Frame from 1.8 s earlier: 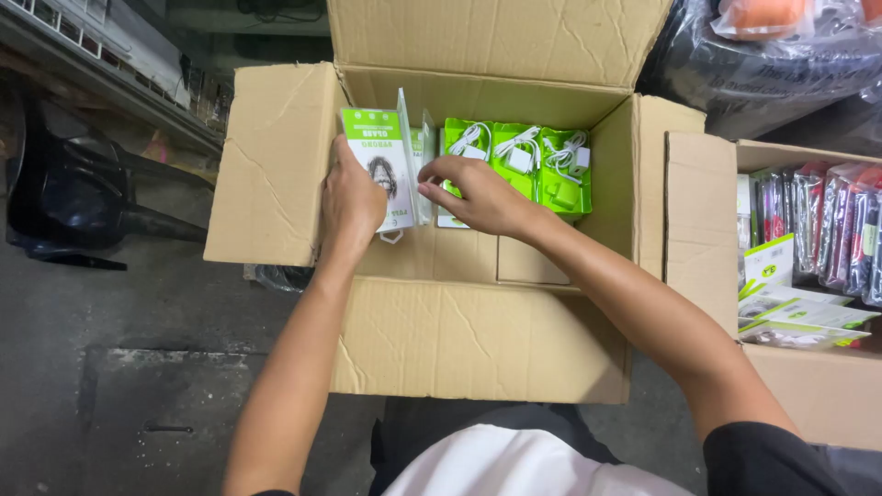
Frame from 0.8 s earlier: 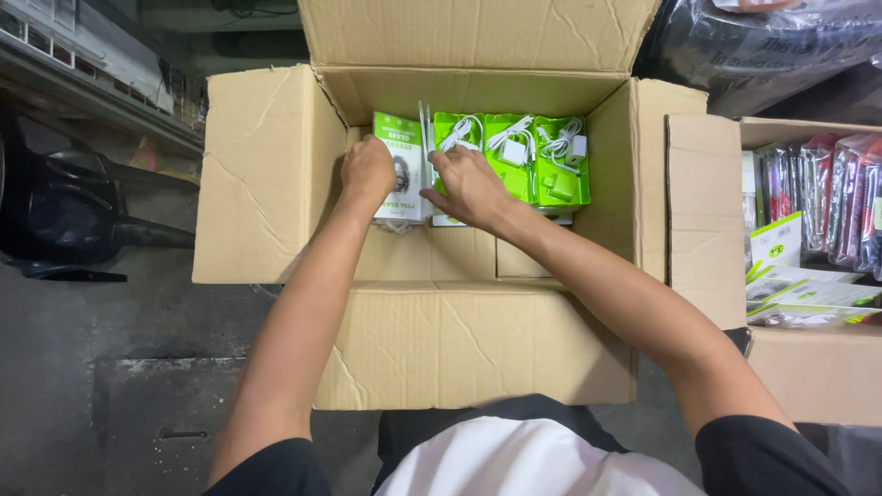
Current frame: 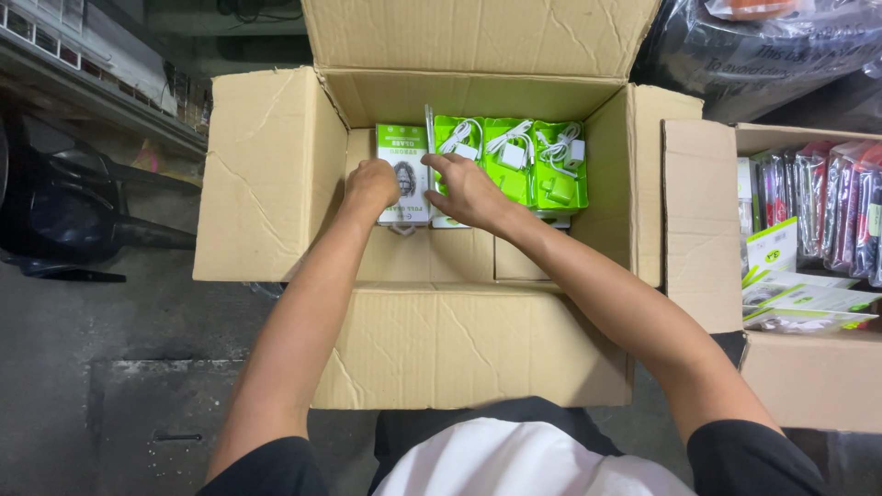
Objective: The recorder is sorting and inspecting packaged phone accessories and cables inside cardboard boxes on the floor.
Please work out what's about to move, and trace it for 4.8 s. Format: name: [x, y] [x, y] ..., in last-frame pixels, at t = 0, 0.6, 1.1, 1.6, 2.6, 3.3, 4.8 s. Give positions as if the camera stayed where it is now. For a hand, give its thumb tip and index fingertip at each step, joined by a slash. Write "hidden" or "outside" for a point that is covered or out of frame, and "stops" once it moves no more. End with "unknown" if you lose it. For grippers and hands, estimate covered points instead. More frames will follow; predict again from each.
green and white screen protector case: hidden hidden hidden hidden [725, 198] [709, 195] [789, 209]
left hand: [385, 192]/[380, 182] [384, 186]/[375, 174] [393, 168]/[380, 159] [471, 161]/[466, 141] [758, 255]/[769, 232] [760, 258]/[768, 242] [739, 255]/[733, 238]
right hand: [428, 195]/[424, 160] [432, 192]/[427, 158] [430, 188]/[428, 147] [517, 173]/[514, 133] [729, 221]/[736, 208] [703, 217]/[727, 207] [835, 243]/[817, 224]

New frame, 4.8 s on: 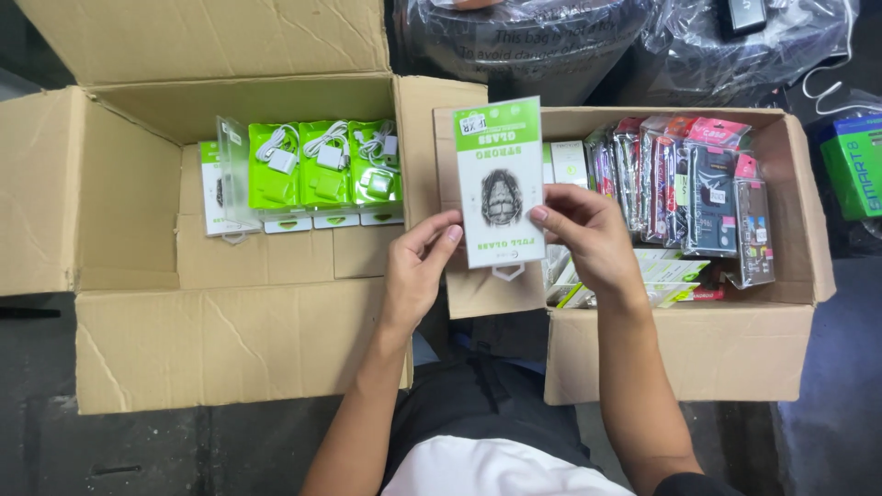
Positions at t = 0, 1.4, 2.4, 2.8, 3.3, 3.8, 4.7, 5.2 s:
green and white screen protector case: [500, 183] [375, 210] [336, 176] [333, 200] [321, 201] [317, 197] [340, 193] [350, 193]
left hand: [456, 231]/[461, 215] [346, 231]/[346, 207] [322, 237]/[311, 208] [307, 236]/[303, 209] [297, 235]/[296, 215] [292, 223]/[292, 203] [247, 191]/[265, 178] [234, 189]/[262, 184]
right hand: [538, 213]/[531, 195] [444, 249]/[410, 170] [343, 223]/[351, 167] [345, 245]/[354, 194] [335, 247]/[334, 197] [333, 235]/[327, 195] [367, 197]/[351, 193] [375, 192]/[362, 193]

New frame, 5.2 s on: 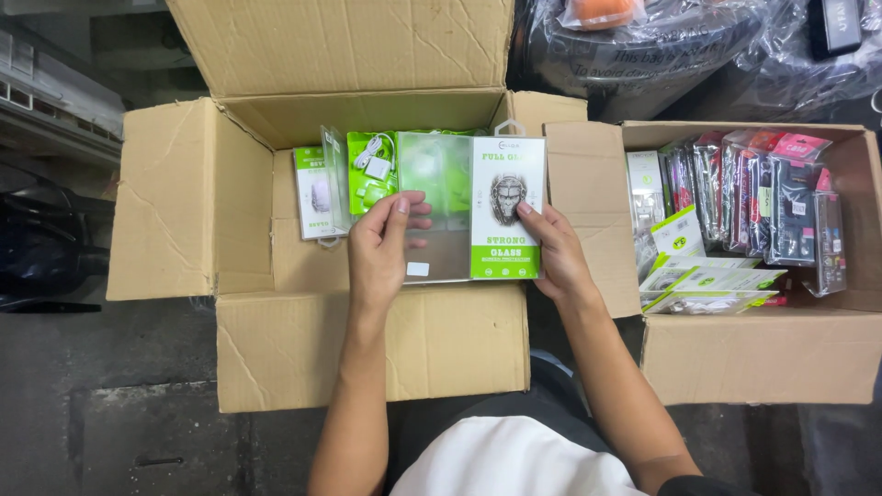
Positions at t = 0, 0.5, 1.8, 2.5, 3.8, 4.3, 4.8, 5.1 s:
green and white screen protector case: [504, 207] [518, 191] [395, 197] [295, 207] [317, 180] [316, 180] [326, 182] [329, 182]
left hand: [402, 202]/[421, 197] [445, 240]/[423, 197] [350, 223]/[343, 200] [290, 211]/[278, 186] [326, 175]/[311, 167] [308, 179]/[289, 161] [318, 211]/[296, 160] [325, 219]/[299, 160]
right hand: [526, 206]/[507, 206] [539, 196]/[519, 184] [450, 231]/[455, 209] [340, 233]/[349, 198] [326, 227]/[307, 182] [340, 226]/[332, 191] [340, 223]/[338, 189] [353, 224]/[349, 188]

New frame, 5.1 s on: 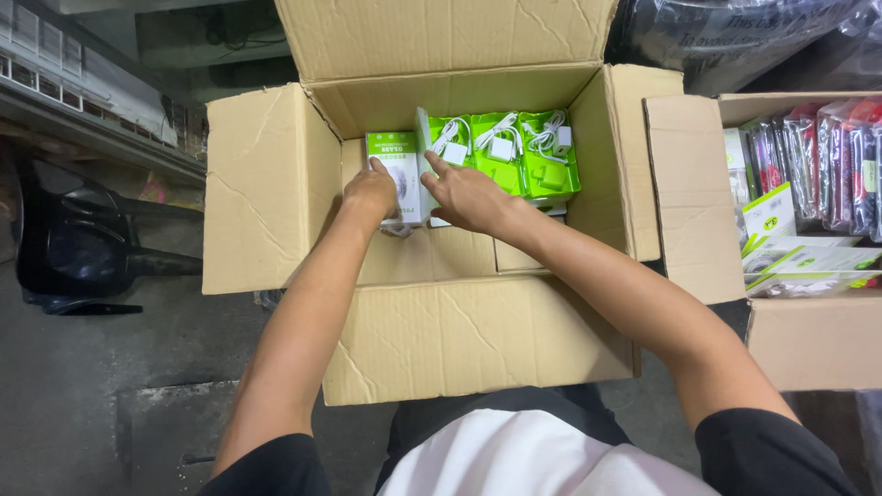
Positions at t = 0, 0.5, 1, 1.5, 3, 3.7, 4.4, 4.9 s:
green and white screen protector case: hidden hidden hidden hidden [700, 167] [705, 167] [813, 140] [799, 165]
left hand: [394, 215]/[366, 156] [403, 203]/[368, 153] [432, 166]/[422, 138] [631, 179]/[644, 169] [740, 234]/[743, 214] [741, 236]/[744, 220] [753, 236]/[759, 221] [742, 214]/[725, 185]
right hand: [437, 218]/[432, 181] [438, 220]/[416, 181] [490, 186]/[476, 154] [698, 166]/[698, 159] [694, 191]/[715, 187] [700, 185]/[714, 187] [819, 166]/[828, 165] [818, 203]/[822, 193]

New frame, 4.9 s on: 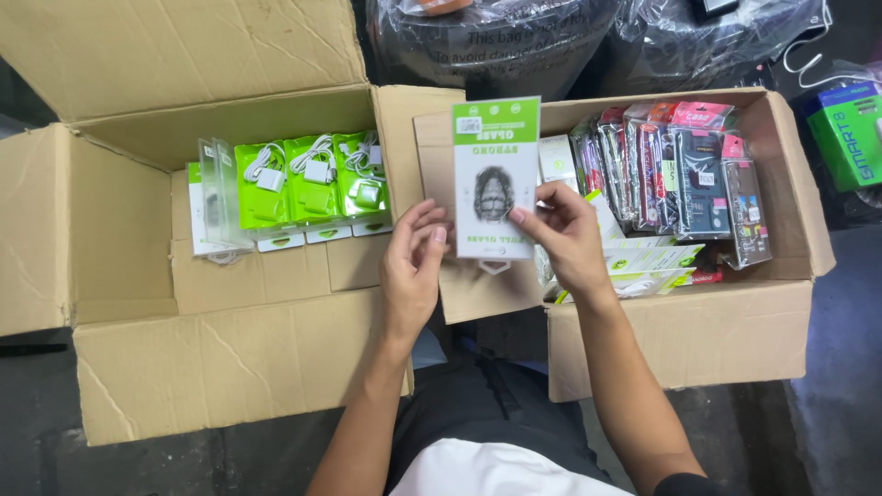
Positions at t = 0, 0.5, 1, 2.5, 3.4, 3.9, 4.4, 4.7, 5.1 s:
green and white screen protector case: [495, 179] [454, 216] [454, 232] [461, 233] [451, 235] [438, 254] [436, 238] [446, 230] [439, 217]
left hand: [441, 231]/[432, 203] [442, 262]/[433, 234] [423, 259]/[425, 230] [456, 266]/[450, 241] [440, 254]/[439, 237] [429, 221]/[412, 172] [383, 194]/[373, 159] [337, 186]/[328, 156] [351, 231]/[349, 203]
right hand: [516, 214]/[523, 205] [467, 241]/[471, 198] [486, 233]/[470, 207] [457, 292]/[466, 211] [450, 272]/[447, 228] [444, 287]/[434, 232] [469, 259]/[442, 238] [452, 265]/[440, 239] [442, 253]/[429, 229]

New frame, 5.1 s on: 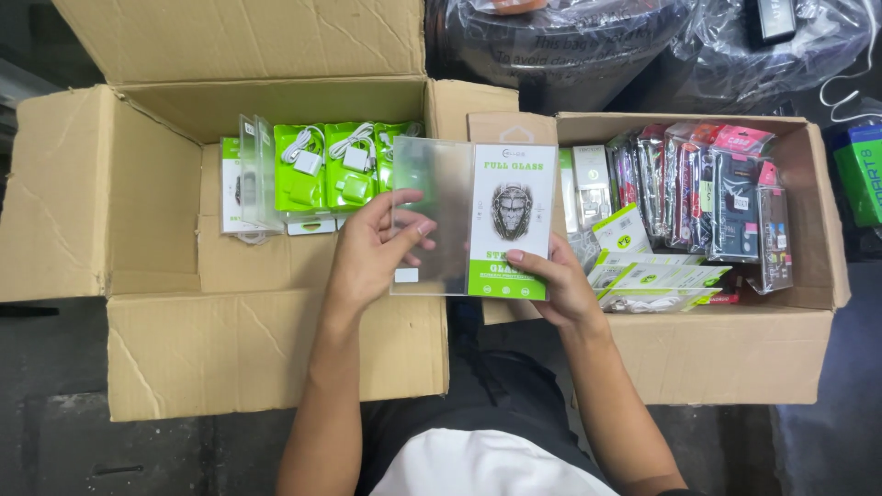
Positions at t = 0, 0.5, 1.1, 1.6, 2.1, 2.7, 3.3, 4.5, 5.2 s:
green and white screen protector case: [511, 220] [441, 198] [369, 181] [275, 202] [189, 171] [149, 165] [181, 172] [239, 175] [246, 173]
left hand: [422, 226]/[419, 196] [340, 216]/[346, 191] [296, 238]/[299, 213] [187, 207]/[198, 188] [162, 214]/[159, 175] [122, 173]/[78, 118] [172, 187]/[177, 165] [245, 187]/[242, 163] [241, 193]/[238, 157]
right hand: [512, 257]/[497, 230] [449, 236]/[446, 199] [349, 221]/[362, 184] [327, 189]/[329, 158] [235, 229]/[248, 191] [169, 260]/[155, 166] [216, 198]/[205, 165] [255, 194]/[255, 172] [241, 193]/[235, 154]

